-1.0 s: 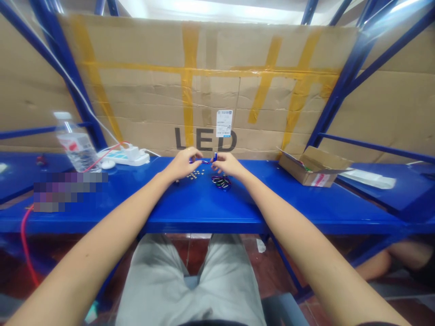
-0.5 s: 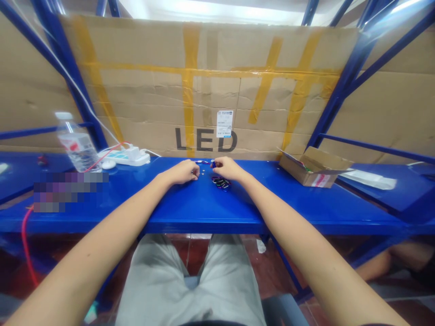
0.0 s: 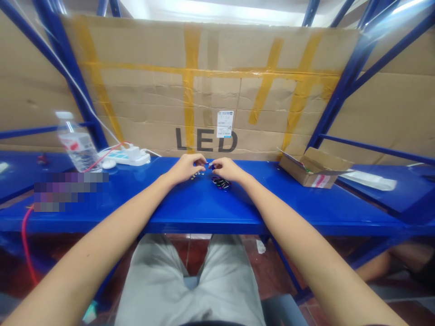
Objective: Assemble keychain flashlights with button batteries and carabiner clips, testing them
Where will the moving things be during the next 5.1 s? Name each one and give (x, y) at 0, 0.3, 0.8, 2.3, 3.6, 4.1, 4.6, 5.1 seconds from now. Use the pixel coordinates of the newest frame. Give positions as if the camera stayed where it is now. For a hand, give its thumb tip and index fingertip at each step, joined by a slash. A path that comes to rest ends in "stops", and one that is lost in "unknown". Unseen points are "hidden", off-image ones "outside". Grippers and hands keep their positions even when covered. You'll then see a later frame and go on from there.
left hand: (204, 168)/(205, 166) (209, 166)/(208, 166) (213, 167)/(213, 166) (213, 165)/(213, 164) (198, 159)/(203, 157) (206, 168)/(213, 164) (193, 161)/(199, 161) (192, 178)/(192, 179)
right hand: (215, 171)/(209, 171) (214, 171)/(208, 171) (212, 167)/(208, 168) (215, 160)/(208, 160) (211, 167)/(205, 164) (212, 167)/(209, 166) (212, 168)/(206, 166) (208, 180)/(206, 176)

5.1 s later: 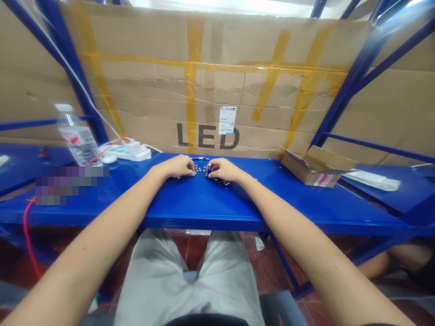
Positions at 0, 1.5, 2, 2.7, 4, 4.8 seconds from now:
left hand: (193, 175)/(193, 175) (208, 166)/(211, 164) (207, 168)/(211, 165) (192, 173)/(195, 175) (210, 166)/(211, 167) (209, 165)/(209, 165)

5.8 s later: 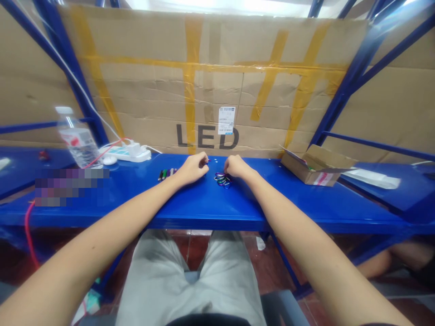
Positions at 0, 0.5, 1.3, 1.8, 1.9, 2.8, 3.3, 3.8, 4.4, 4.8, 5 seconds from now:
left hand: (206, 167)/(206, 164) (206, 160)/(207, 157) (210, 163)/(211, 164) (210, 167)/(211, 168) (210, 166)/(211, 167) (210, 162)/(209, 165) (208, 165)/(209, 169) (207, 161)/(208, 163) (203, 159)/(203, 165) (199, 166)/(202, 163) (198, 169)/(200, 165)
right hand: (227, 171)/(224, 172) (212, 158)/(213, 157) (214, 161)/(213, 159) (215, 164)/(214, 168) (215, 163)/(214, 168) (215, 163)/(216, 165) (212, 164)/(217, 165) (214, 158)/(215, 163) (216, 171)/(216, 174) (212, 168)/(208, 166) (212, 171)/(209, 173)

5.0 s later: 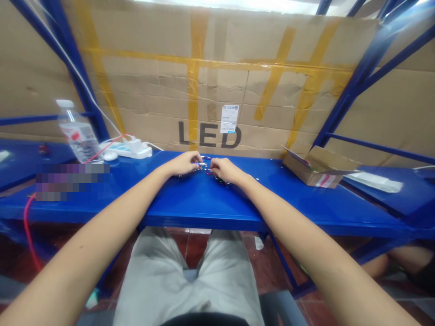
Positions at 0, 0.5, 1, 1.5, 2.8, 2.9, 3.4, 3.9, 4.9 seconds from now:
left hand: (198, 167)/(201, 163) (199, 165)/(203, 161) (202, 163)/(205, 163) (203, 160)/(206, 162) (202, 169)/(201, 171) (202, 167)/(202, 167) (207, 156)/(206, 150) (184, 137)/(201, 146) (187, 135)/(208, 148)
right hand: (213, 170)/(210, 171) (214, 169)/(210, 170) (230, 181)/(227, 181) (227, 176)/(226, 176) (212, 170)/(208, 173) (211, 168)/(208, 170) (207, 163)/(208, 167) (210, 163)/(204, 161) (211, 159)/(204, 159)

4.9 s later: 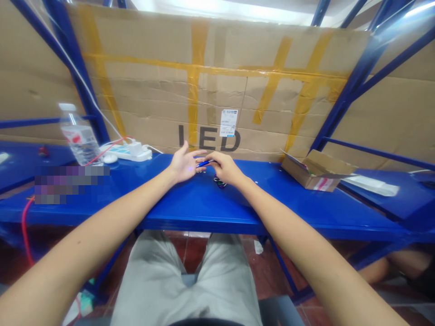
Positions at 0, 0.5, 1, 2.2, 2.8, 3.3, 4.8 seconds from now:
left hand: (188, 138)/(208, 152) (190, 139)/(208, 152) (191, 139)/(208, 153) (190, 140)/(208, 152) (191, 141)/(208, 153) (189, 140)/(209, 152) (206, 153)/(206, 157)

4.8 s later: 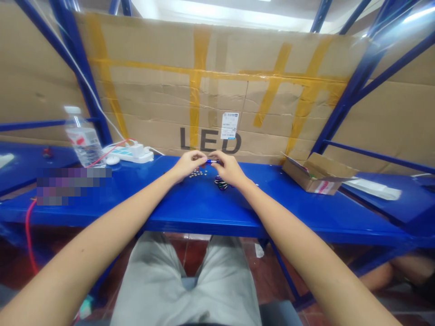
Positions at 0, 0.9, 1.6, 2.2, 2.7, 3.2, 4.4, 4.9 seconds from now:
purple keychain flashlight: hidden hidden hidden hidden (190, 157) (192, 154) (207, 160) (206, 156)
left hand: (207, 156)/(207, 159) (197, 165)/(195, 164) (197, 166)/(202, 164) (182, 187)/(186, 174) (196, 157)/(195, 154) (193, 157)/(197, 151) (209, 165)/(209, 160) (208, 161)/(206, 156)
right hand: (213, 164)/(207, 158) (209, 165)/(207, 163) (221, 161)/(217, 161) (229, 159)/(226, 161) (215, 169)/(211, 171) (209, 175)/(207, 176) (212, 157)/(209, 159) (212, 159)/(210, 153)

